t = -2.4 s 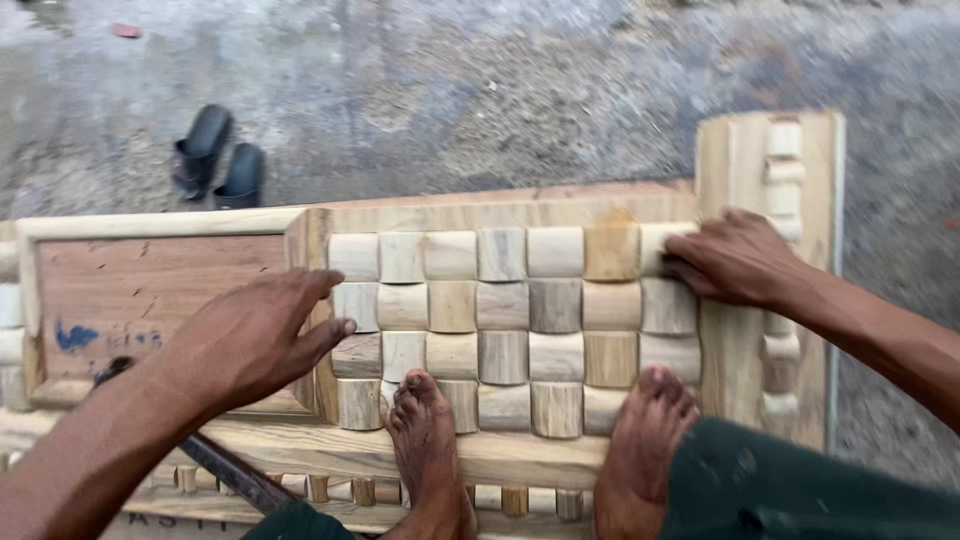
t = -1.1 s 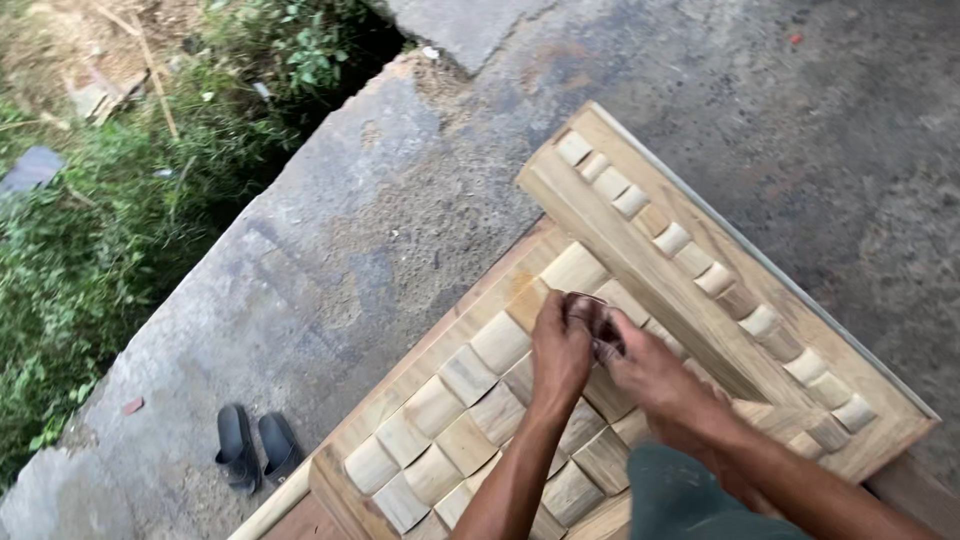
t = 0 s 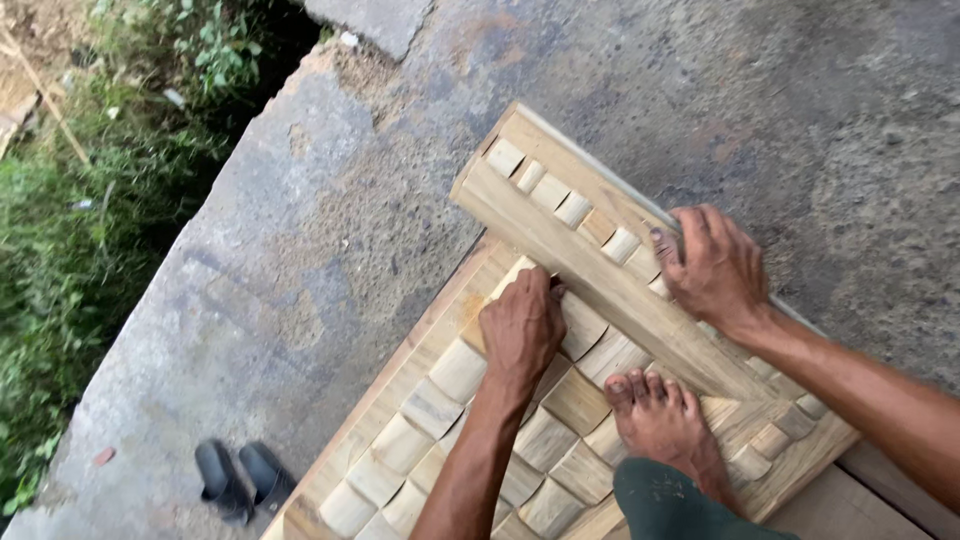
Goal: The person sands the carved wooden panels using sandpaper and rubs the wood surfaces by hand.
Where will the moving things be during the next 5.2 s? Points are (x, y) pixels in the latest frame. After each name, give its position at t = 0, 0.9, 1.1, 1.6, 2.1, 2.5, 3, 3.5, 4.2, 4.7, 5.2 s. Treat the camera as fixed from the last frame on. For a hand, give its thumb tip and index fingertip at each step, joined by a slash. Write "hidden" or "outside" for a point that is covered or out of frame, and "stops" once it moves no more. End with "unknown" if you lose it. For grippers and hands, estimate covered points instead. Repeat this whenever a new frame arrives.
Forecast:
folded dark red sandpaper: (554, 280) (545, 287) (554, 273) (533, 305) hidden hidden hidden hidden hidden (538, 302) (511, 278)
left hand: (561, 286)/(546, 291) (555, 295)/(538, 302) (556, 292)/(542, 295) (545, 304)/(529, 309) (550, 275)/(526, 270) (554, 264)/(535, 265) (548, 264)/(535, 249) (539, 280)/(515, 262) (532, 284)/(517, 255) (512, 313)/(526, 273) (515, 314)/(534, 279)
right hand: (665, 232)/(681, 223) (666, 233)/(682, 213) (656, 239)/(672, 221) (663, 234)/(682, 216) (659, 224)/(676, 205) (667, 218)/(687, 202) (674, 216)/(695, 194) (675, 208)/(695, 198) (669, 218)/(689, 196) (675, 219)/(696, 204) (670, 213)/(691, 198)

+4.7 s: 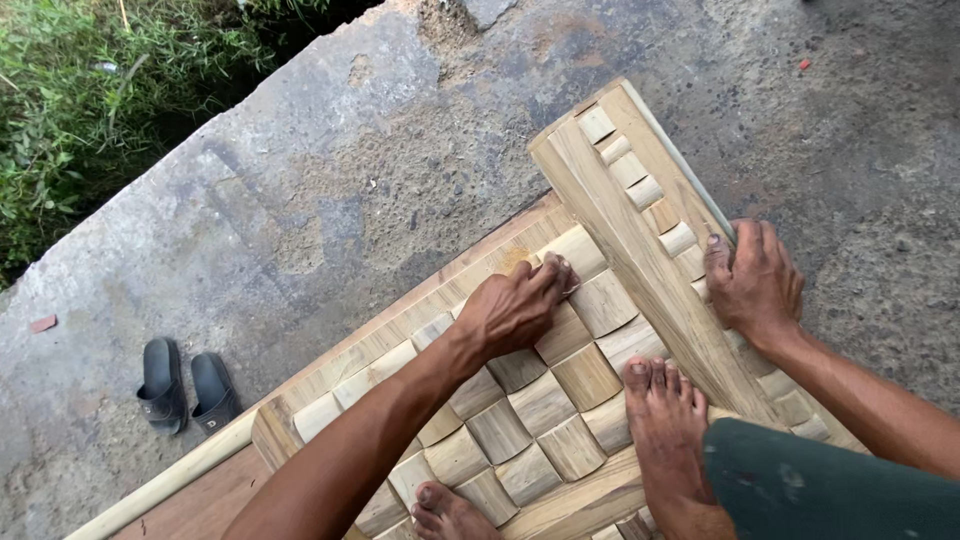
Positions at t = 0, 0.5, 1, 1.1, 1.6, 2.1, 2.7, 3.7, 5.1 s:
folded dark red sandpaper: (567, 285) (549, 255) (558, 239) (539, 267) (534, 266) (571, 240) (544, 258) (566, 218) (523, 263)
left hand: (539, 289)/(563, 255) (543, 290)/(570, 262) (552, 284)/(579, 254) (548, 291)/(572, 260) (539, 296)/(567, 268) (567, 268)/(599, 250) (548, 287)/(574, 262) (576, 264)/(589, 240) (540, 300)/(556, 274)
right hand: (714, 242)/(734, 235) (710, 236)/(729, 229) (708, 238)/(727, 231) (710, 240)/(730, 229) (702, 241)/(724, 229) (708, 231)/(726, 228) (713, 224)/(733, 216) (712, 228)/(732, 220) (710, 230)/(727, 221)

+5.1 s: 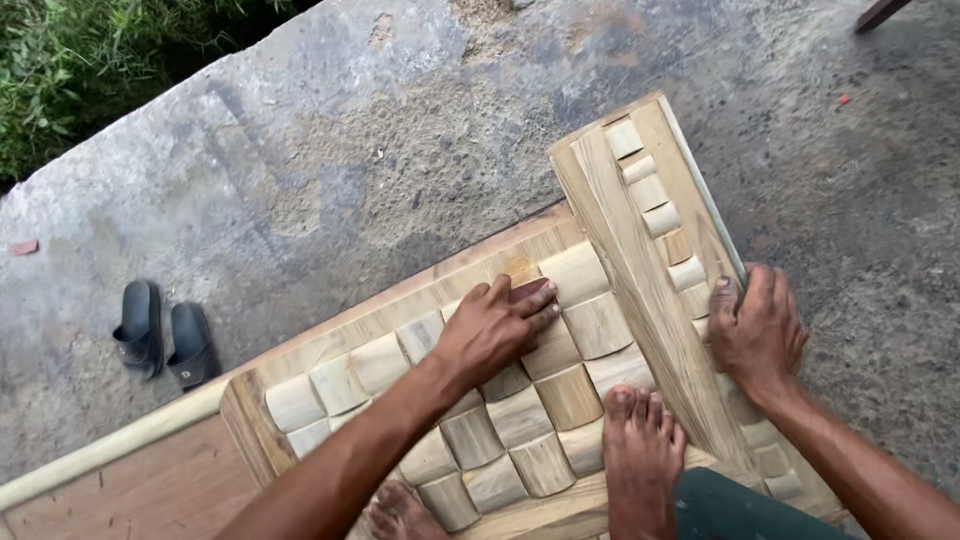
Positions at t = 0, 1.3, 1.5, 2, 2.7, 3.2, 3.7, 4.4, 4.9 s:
folded dark red sandpaper: (528, 289) (544, 297) (590, 267) (542, 286) (571, 272) (575, 285) (579, 299) (532, 293) (601, 305)
left hand: (541, 332)/(561, 306) (556, 336)/(576, 306) (584, 323)/(606, 291) (555, 325)/(578, 305) (566, 321)/(573, 300) (540, 319)/(540, 304) (577, 400)/(549, 321) (285, 412)/(280, 370) (337, 474)/(337, 440)
right hand: (726, 287)/(745, 278) (727, 294)/(754, 279) (731, 285)/(753, 274) (725, 294)/(749, 280) (724, 304)/(747, 287) (727, 313)/(756, 294) (575, 308)/(586, 297) (537, 299)/(561, 289) (607, 301)/(614, 288)

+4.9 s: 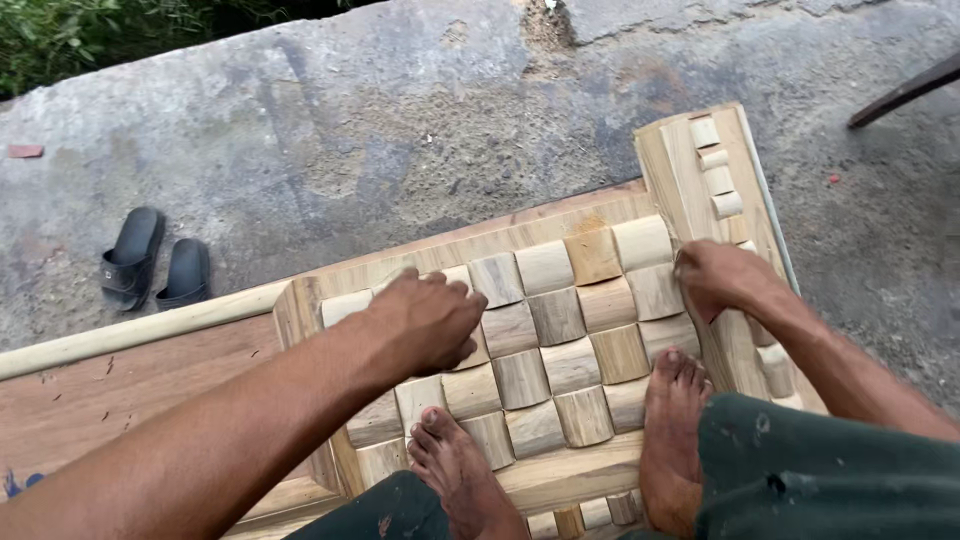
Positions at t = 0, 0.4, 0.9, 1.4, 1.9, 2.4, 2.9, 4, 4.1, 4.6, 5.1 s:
folded dark red sandpaper: (679, 267) (708, 249) (645, 323) (661, 303) (673, 286) (656, 311) (667, 293) (636, 261) (642, 287) (639, 274) (662, 246)
left hand: (466, 349)/(460, 324) (469, 357)/(462, 326) (584, 309)/(559, 271) (584, 264)/(591, 287) (476, 253)/(450, 241) (462, 341)/(451, 313) (466, 333)/(451, 309) (469, 313)/(459, 284) (458, 315)/(447, 286) (466, 309)/(455, 284) (461, 316)/(448, 292)
right hand: (691, 261)/(692, 256) (708, 278)/(706, 257) (646, 300)/(656, 270) (652, 327)/(624, 278) (669, 341)/(661, 289) (659, 312)/(672, 288) (656, 294)/(677, 280) (634, 259)/(636, 253) (646, 283)/(648, 278) (634, 274)/(635, 268) (655, 257)/(650, 248)

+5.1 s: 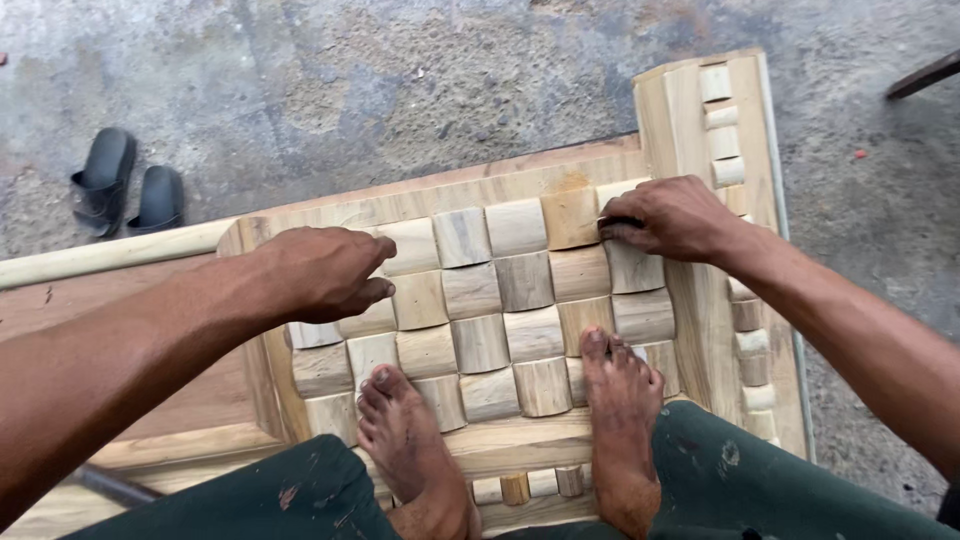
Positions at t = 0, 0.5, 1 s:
folded dark red sandpaper: (618, 224) (609, 232) (601, 241)
left hand: (385, 289)/(376, 261) (374, 277)/(364, 244) (386, 305)/(374, 278)
right hand: (608, 235)/(606, 224) (597, 232)/(598, 235) (593, 245)/(612, 246)

